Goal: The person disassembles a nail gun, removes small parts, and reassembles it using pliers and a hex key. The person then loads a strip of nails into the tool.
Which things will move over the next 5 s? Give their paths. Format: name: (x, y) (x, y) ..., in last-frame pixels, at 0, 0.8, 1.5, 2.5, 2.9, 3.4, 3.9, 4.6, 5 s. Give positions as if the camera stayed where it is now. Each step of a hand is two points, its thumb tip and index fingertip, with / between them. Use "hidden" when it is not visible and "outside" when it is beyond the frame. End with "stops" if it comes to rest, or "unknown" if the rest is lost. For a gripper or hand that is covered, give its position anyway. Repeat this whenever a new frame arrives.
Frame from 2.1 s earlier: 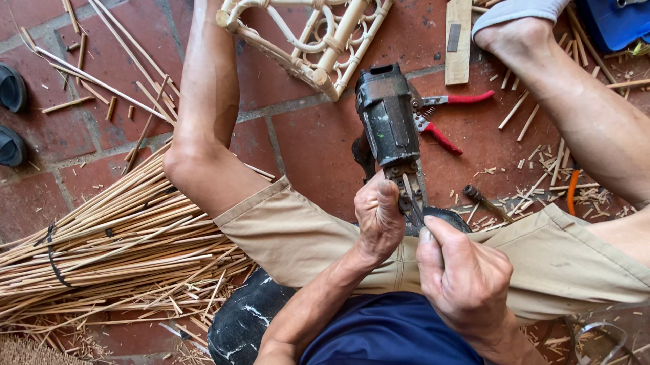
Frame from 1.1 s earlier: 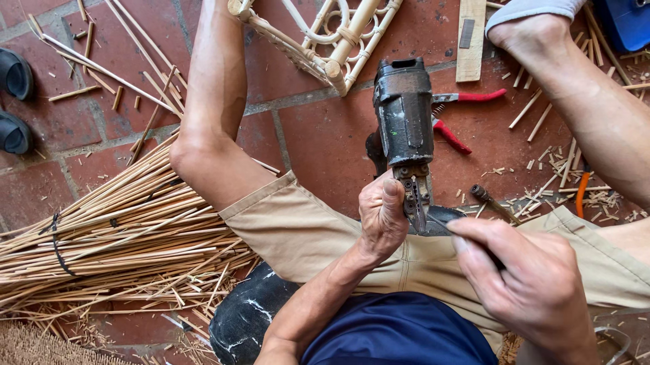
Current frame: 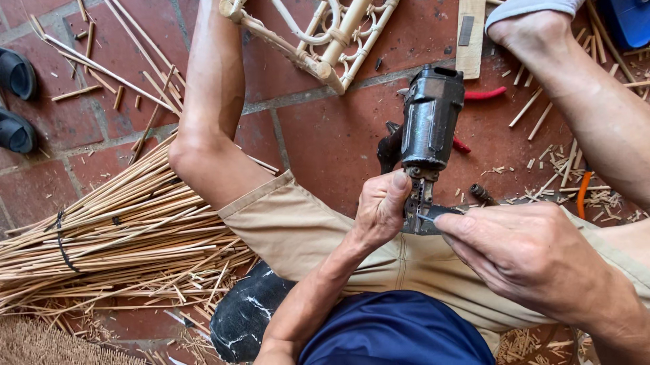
black pneumatic nail gun: (429, 130) (409, 120) (380, 113) (369, 132) (401, 131) (396, 130) (398, 141) stops
small black hex key: (429, 218) hidden hidden (445, 159) stops
left hand: (401, 177)/(421, 194) (379, 157)/(399, 184) (352, 153)/(373, 179) (331, 173)/(362, 193) (361, 171)/(386, 193) (356, 175)/(381, 193) (355, 188)/(383, 201) (375, 196)/(396, 209) (378, 194)/(401, 200)
right hand: (450, 244)/(444, 222) (476, 203)/(467, 188) (433, 167)/(435, 170) (466, 144)/(463, 142) (437, 147)/(438, 145) (446, 147)/(446, 143) (432, 221)/(426, 205) (402, 231)/(411, 222) (404, 230)/(413, 222)

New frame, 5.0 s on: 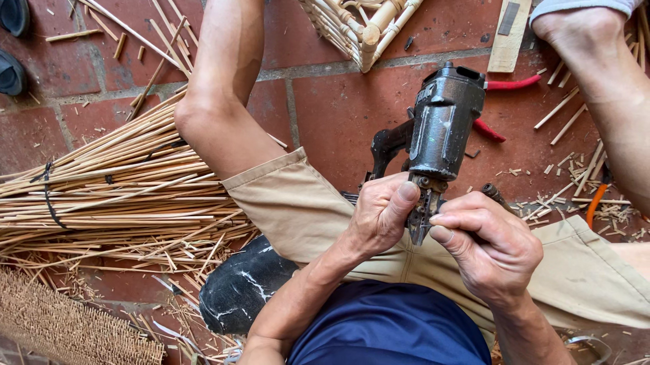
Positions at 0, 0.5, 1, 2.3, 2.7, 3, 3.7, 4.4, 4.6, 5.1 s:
black pneumatic nail gun: (441, 132) (427, 132) (427, 138) (375, 206) (384, 214) (386, 215) (371, 196) (380, 191) (374, 187) (381, 163)
thin metal nail: (430, 220) hidden hidden (478, 260) (477, 262) (473, 263) hidden hidden hidden hidden
left hand: (413, 186)/(429, 194) (422, 190)/(420, 199) (425, 196)/(424, 197) (454, 257)/(441, 227) (453, 257)/(445, 228) (454, 257)/(440, 228) (438, 234)/(429, 213) (436, 240)/(430, 216) (433, 235)/(428, 213) (431, 225)/(431, 205)
right hand: (432, 226)/(444, 219) (434, 223)/(448, 223) (446, 225)/(444, 227) (483, 266)/(497, 256) (483, 267)/(495, 264) (481, 264)/(498, 263) (454, 227)/(465, 230) (455, 236)/(464, 232) (463, 226)/(468, 226) (480, 224)/(484, 214)

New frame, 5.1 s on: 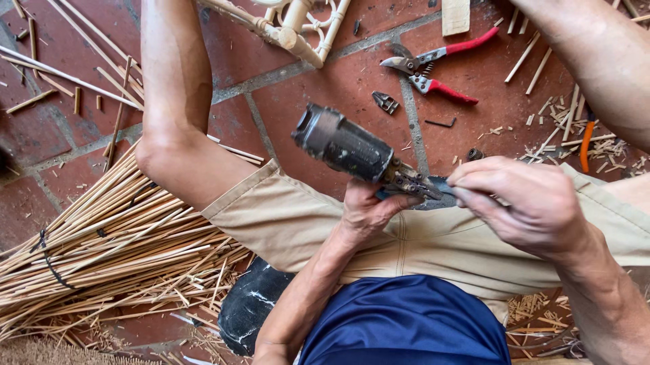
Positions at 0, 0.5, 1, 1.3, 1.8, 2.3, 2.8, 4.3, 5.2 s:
black pneumatic nail gun: (353, 150) (375, 137) (362, 132) (353, 132) (364, 124) (343, 155) (335, 159) (346, 154) (478, 106)
thin metal nail: hidden hidden hidden hidden (477, 171) (416, 215) (414, 199) hidden hidden
left hand: (419, 201)/(414, 180) (435, 194)/(433, 176) (413, 188)/(410, 162) (389, 173)/(395, 172) (403, 178)/(414, 162) (370, 208)/(388, 182) (360, 211)/(376, 182) (363, 184)/(385, 178) (437, 162)/(456, 177)
right hand: (461, 189)/(462, 179) (465, 188)/(448, 167) (488, 131)/(478, 132) (511, 128)/(503, 127) (502, 182)/(497, 185) (430, 219)/(430, 208) (427, 196)/(426, 199) (422, 145)/(426, 127) (406, 179)/(411, 174)

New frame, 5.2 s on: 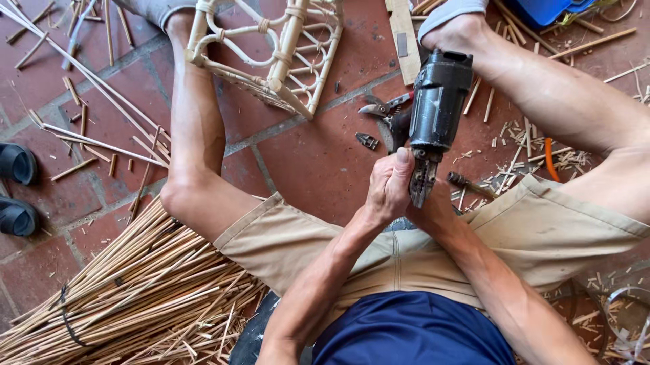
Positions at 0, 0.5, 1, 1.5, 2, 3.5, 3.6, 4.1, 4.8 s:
black pneumatic nail gun: (435, 112) (425, 110) (432, 118) (420, 103) (324, 123) (348, 113) (349, 112) (329, 123) (326, 121)
small black hex key: (418, 139) (418, 139) (418, 139) (418, 139) (418, 139) (360, 149) (360, 149) (414, 136) (442, 130)
left hand: (405, 150)/(428, 168) (391, 146)/(415, 172) (394, 147)/(405, 179) (373, 132)/(405, 159) (309, 159)/(340, 169) (341, 142)/(361, 155) (343, 142)/(361, 157) (318, 154)/(348, 160) (313, 152)/(345, 159)
right hand: (393, 187)/(396, 183) (425, 191)/(409, 174) (398, 228)/(384, 213) (438, 187)/(438, 185) (451, 135)/(450, 134) (370, 161)/(367, 153) (370, 163)/(371, 158) (422, 138)/(421, 139) (391, 170)/(393, 169)

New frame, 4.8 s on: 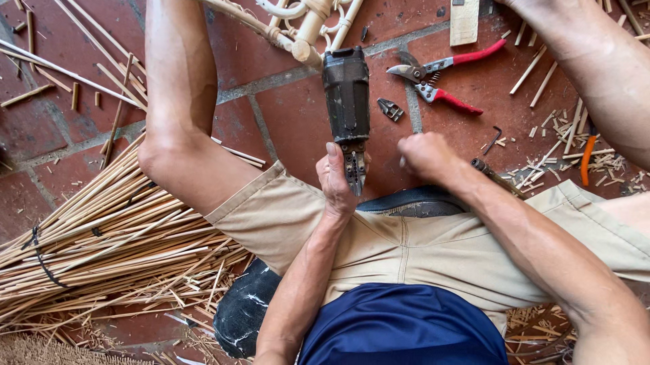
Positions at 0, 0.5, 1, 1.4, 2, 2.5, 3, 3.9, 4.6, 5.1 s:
black pneumatic nail gun: (348, 106) (368, 96) (394, 101) (400, 103) (395, 103) (397, 103) (396, 104) (468, 118) (451, 107) (470, 123)
left hand: (329, 146)/(365, 155) (351, 137)/(382, 147) (379, 142)/(394, 158) (385, 143)/(395, 156) (379, 143)/(393, 158) (378, 140)/(389, 156) (377, 139)/(386, 160) (407, 156)/(431, 192) (387, 141)/(429, 174) (407, 161)/(423, 196)
right hand: (407, 157)/(409, 156) (428, 127)/(423, 120) (403, 162)/(409, 157) (403, 177)/(409, 174) (402, 167)/(405, 163) (397, 178)/(400, 175) (394, 180)/(399, 180) (505, 147)/(505, 152) (455, 148)/(450, 148) (467, 142)/(467, 150)

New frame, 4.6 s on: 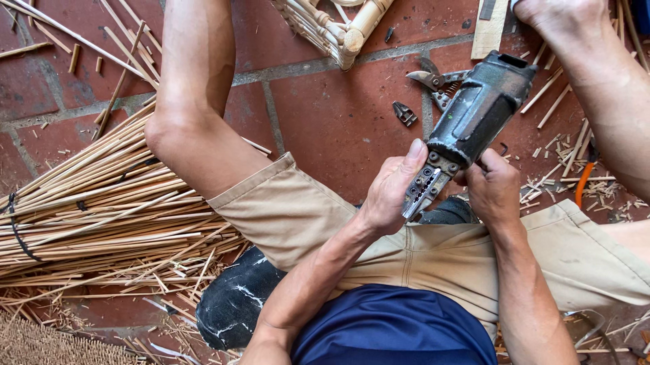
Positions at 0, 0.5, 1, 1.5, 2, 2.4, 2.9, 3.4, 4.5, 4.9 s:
black pneumatic nail gun: (473, 120) (491, 137) (495, 153) (563, 134) (566, 138) (546, 86) outside outside outside (640, 161)
air hose with metal coupler: (503, 197) (503, 197) (503, 197) (503, 197) (503, 197) (503, 197) outside (505, 215) (521, 258) (542, 258)
left hand: (414, 146)/(449, 182) (431, 167)/(439, 203) (411, 146)/(436, 201) (453, 141)/(448, 133) (565, 196)/(560, 171) (592, 164)/(564, 152) outside outside (579, 216)/(611, 166) (563, 214)/(621, 165)
right hand: (466, 160)/(461, 160) (482, 155)/(480, 164) (567, 136)/(558, 131) (544, 164)/(525, 152) (570, 239)/(547, 214) (523, 250)/(524, 248) outside (510, 234)/(522, 215) (596, 186)/(647, 120) (575, 190)/(616, 123)

